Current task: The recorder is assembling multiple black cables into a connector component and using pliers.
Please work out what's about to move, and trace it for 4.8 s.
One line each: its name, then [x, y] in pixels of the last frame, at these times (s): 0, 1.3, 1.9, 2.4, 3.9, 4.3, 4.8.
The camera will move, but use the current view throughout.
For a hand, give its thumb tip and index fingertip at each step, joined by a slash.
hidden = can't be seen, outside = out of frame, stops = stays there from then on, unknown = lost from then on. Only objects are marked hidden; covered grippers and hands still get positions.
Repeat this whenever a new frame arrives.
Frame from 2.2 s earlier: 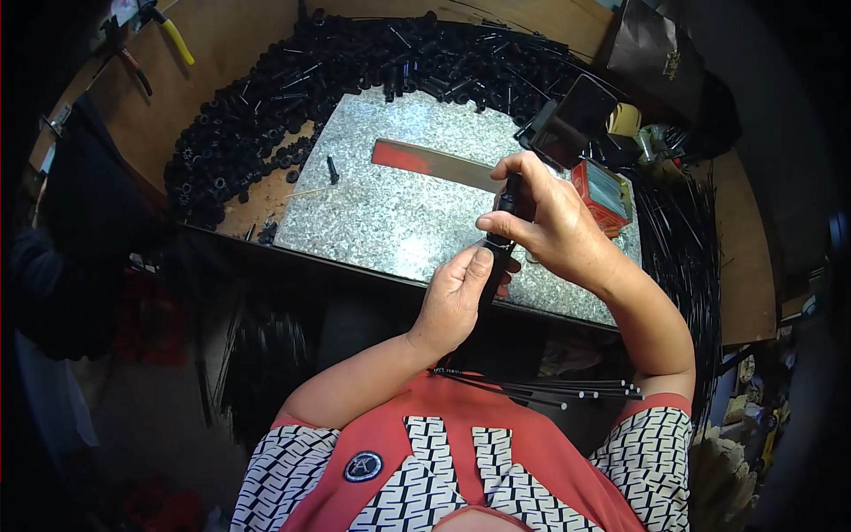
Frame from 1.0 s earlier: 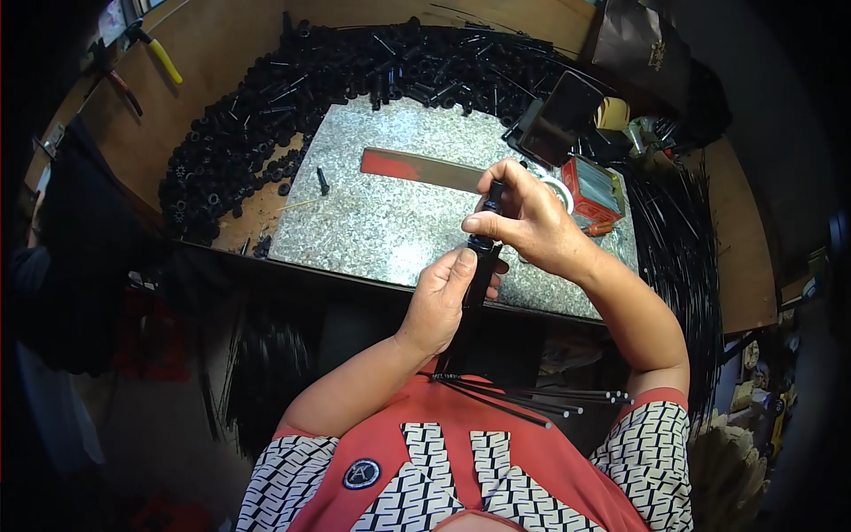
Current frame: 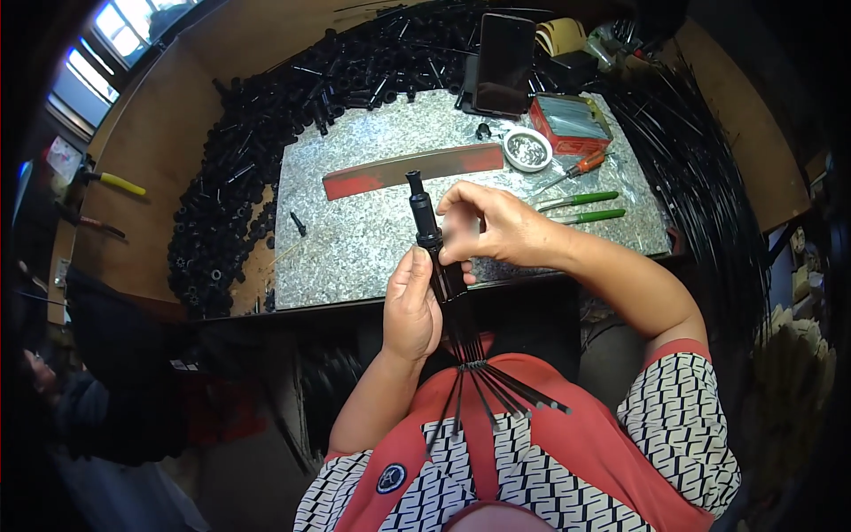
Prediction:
black rib bundle with tubular connector: [436, 255] [416, 258] [408, 259] [377, 243] [329, 271] [324, 271] [322, 282]
left hand: [416, 248]/[449, 235] [404, 250]/[430, 224] [388, 256]/[421, 224] [355, 255]/[357, 227] [345, 286]/[329, 262] [347, 280]/[325, 258] [339, 298]/[322, 266]
right hand: [445, 258]/[446, 220] [432, 257]/[443, 287] [421, 259]/[434, 283] [397, 259]/[425, 268] [360, 294]/[377, 292] [355, 295]/[381, 292] [355, 302]/[378, 303]

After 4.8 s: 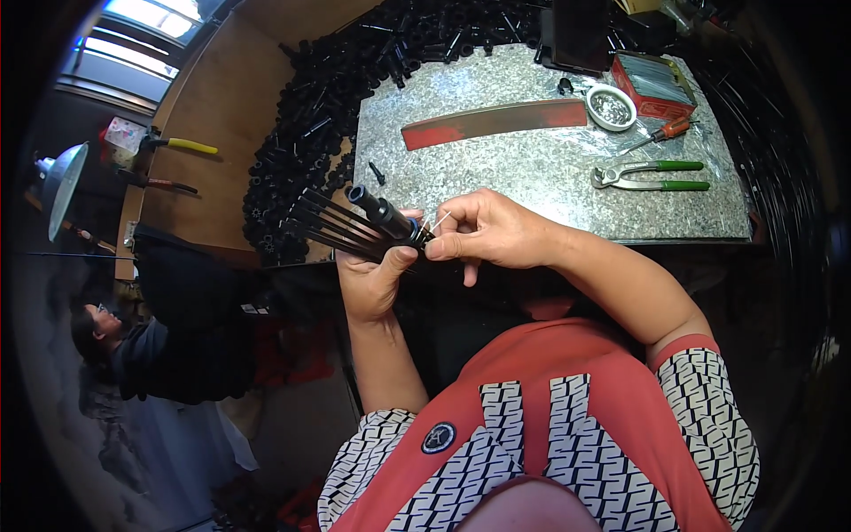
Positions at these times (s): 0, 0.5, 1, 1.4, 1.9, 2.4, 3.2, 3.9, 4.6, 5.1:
black rib bundle with tubular connector: [396, 229] [391, 234] [372, 215] [347, 228] [353, 230] [359, 238] [399, 199] [421, 199] [405, 244] [422, 242]
green-handled pincer pliers: [648, 176] [648, 176] [648, 176] [648, 176] [648, 176] [648, 176] [648, 176] [648, 170] [563, 192] [532, 203]
left hand: [413, 245]/[397, 213] [407, 253]/[397, 213] [394, 228]/[342, 198] [386, 226]/[354, 208] [390, 225]/[368, 213] [395, 231]/[371, 221] [437, 216]/[415, 184] [453, 219]/[444, 227] [468, 268]/[424, 216] [478, 267]/[436, 205]
right hand: [429, 250]/[452, 254] [423, 249]/[448, 251] [402, 231]/[429, 234] [397, 242]/[415, 242] [403, 241]/[416, 235] [403, 248]/[416, 241] [620, 181]/[616, 158] [673, 184]/[675, 168] [602, 226]/[625, 196] [577, 197]/[571, 171]

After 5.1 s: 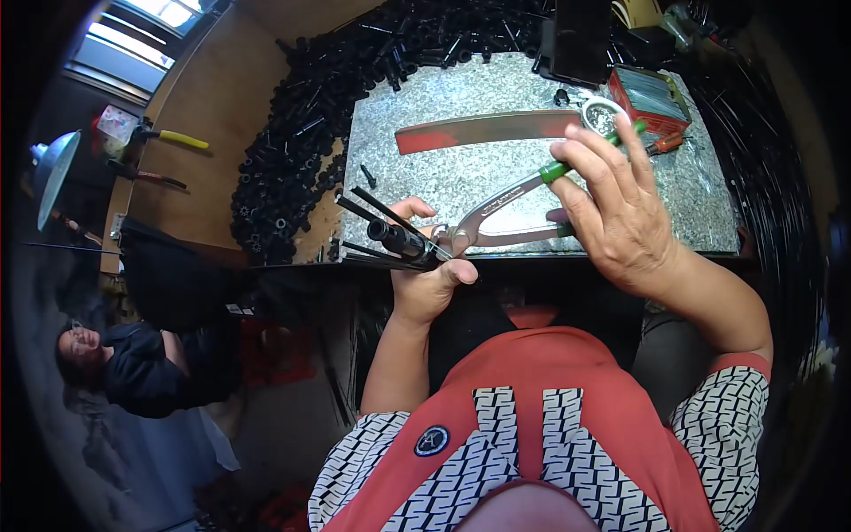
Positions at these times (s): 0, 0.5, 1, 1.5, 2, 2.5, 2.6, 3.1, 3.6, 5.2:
black rib bundle with tubular connector: [414, 249] [419, 247] [414, 251] [413, 241] [424, 245] [432, 248] [431, 245] [420, 246] [446, 248] [427, 252]
green-handled pincer pliers: [525, 213] [525, 285] [526, 291] [525, 281] [528, 275] [533, 258] [529, 258] [538, 256] [551, 259] [541, 251]
left hand: [470, 276]/[429, 211] [464, 305]/[464, 234] [466, 299]/[458, 248] [458, 300]/[460, 233] [489, 294]/[458, 231] [499, 296]/[455, 220] [500, 294]/[467, 232] [472, 301]/[443, 217] [509, 301]/[460, 231] [440, 297]/[456, 247]
right hand: [570, 209]/[566, 183] [559, 348]/[561, 319] [556, 302]/[560, 329] [565, 275]/[572, 321] [569, 316]/[545, 301] [572, 288]/[559, 261] [571, 275]/[562, 263] [578, 282]/[576, 231] [599, 292]/[585, 211] [615, 265]/[608, 237]

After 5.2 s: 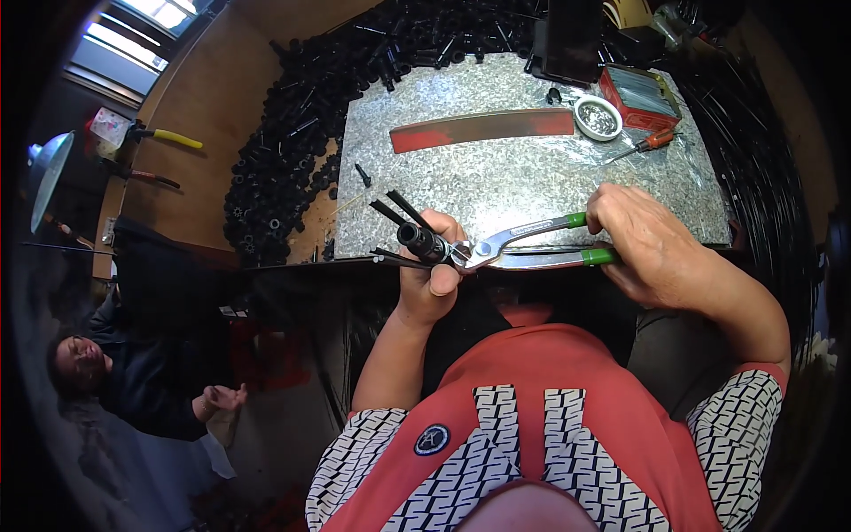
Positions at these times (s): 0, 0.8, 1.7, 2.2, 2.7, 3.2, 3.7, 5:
black rib bundle with tubular connector: [425, 246] [386, 244] [441, 257] [446, 260] [448, 254] [445, 263] [436, 266] [433, 251]
green-handled pincer pliers: [537, 245] [509, 248] [454, 207] [476, 170] [490, 170] [493, 171] [548, 156] [543, 238]
left hand: [441, 290]/[454, 242] [383, 282]/[428, 244] [473, 289]/[472, 249] [476, 292]/[469, 265] [484, 279]/[471, 260] [505, 295]/[470, 267] [487, 262]/[464, 266] [503, 274]/[458, 254]
right hand: [611, 257]/[604, 229] [565, 258]/[568, 242] [493, 260]/[487, 229] [492, 262]/[485, 229] [495, 261]/[498, 222] [492, 273]/[497, 230] [568, 234]/[584, 209] [606, 226]/[612, 224]

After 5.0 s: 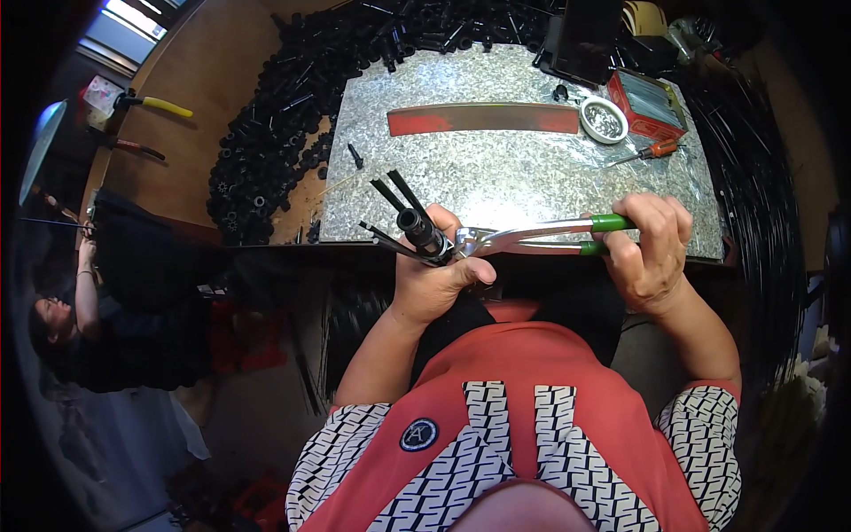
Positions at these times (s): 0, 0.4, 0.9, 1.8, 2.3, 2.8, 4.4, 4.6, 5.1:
black rib bundle with tubular connector: [425, 241] [425, 245] [441, 298] [429, 239] [447, 253] [427, 240] [435, 222] [434, 220] [422, 234]
green-handled pincer pliers: [543, 237] [535, 249] [545, 321] [526, 269] [544, 259] [516, 268] [566, 103] [558, 101] [559, 104]
left hand: [498, 271]/[452, 246] [491, 289]/[447, 252] [476, 347]/[486, 269] [466, 302]/[478, 235] [496, 299]/[491, 238] [464, 299]/[473, 232] [488, 257]/[459, 204] [490, 255]/[458, 203] [477, 250]/[452, 238]
right hand: [608, 231]/[615, 230] [595, 259]/[605, 237] [596, 361]/[589, 357] [592, 297]/[594, 295] [608, 276]/[582, 223] [552, 302]/[550, 278] [615, 109]/[616, 111] [608, 108]/[609, 109] [612, 117]/[613, 111]

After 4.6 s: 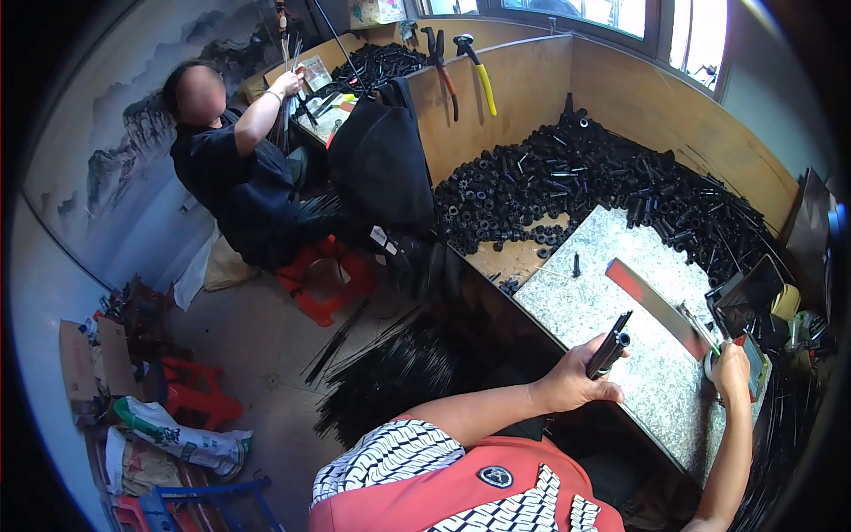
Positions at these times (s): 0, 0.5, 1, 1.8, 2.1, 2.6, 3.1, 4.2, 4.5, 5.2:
black rib bundle with tubular connector: [606, 352] [592, 355] [584, 354] [588, 364] [585, 360] [588, 363] [586, 362] [585, 366] [582, 355] [568, 351]
green-handled pincer pliers: [699, 330] [699, 333] [713, 317] [674, 345] [660, 361] [644, 372] [637, 377] [620, 392] [620, 389] [620, 329]
left hand: [622, 398]/[624, 354] [614, 390]/[605, 372] [608, 392]/[608, 355] [610, 402]/[614, 352] [603, 399]/[608, 345] [601, 399]/[611, 347] [602, 401]/[609, 348] [606, 406]/[612, 348] [606, 389]/[610, 347] [574, 399]/[604, 338]
right hand: [724, 356]/[723, 357] [722, 364]/[725, 361] [727, 358]/[729, 349] [641, 364]/[643, 362] [622, 377]/[624, 373] [614, 382]/[618, 375] [613, 382]/[615, 376] [609, 389]/[615, 381] [612, 385]/[618, 372] [587, 379]/[603, 364]

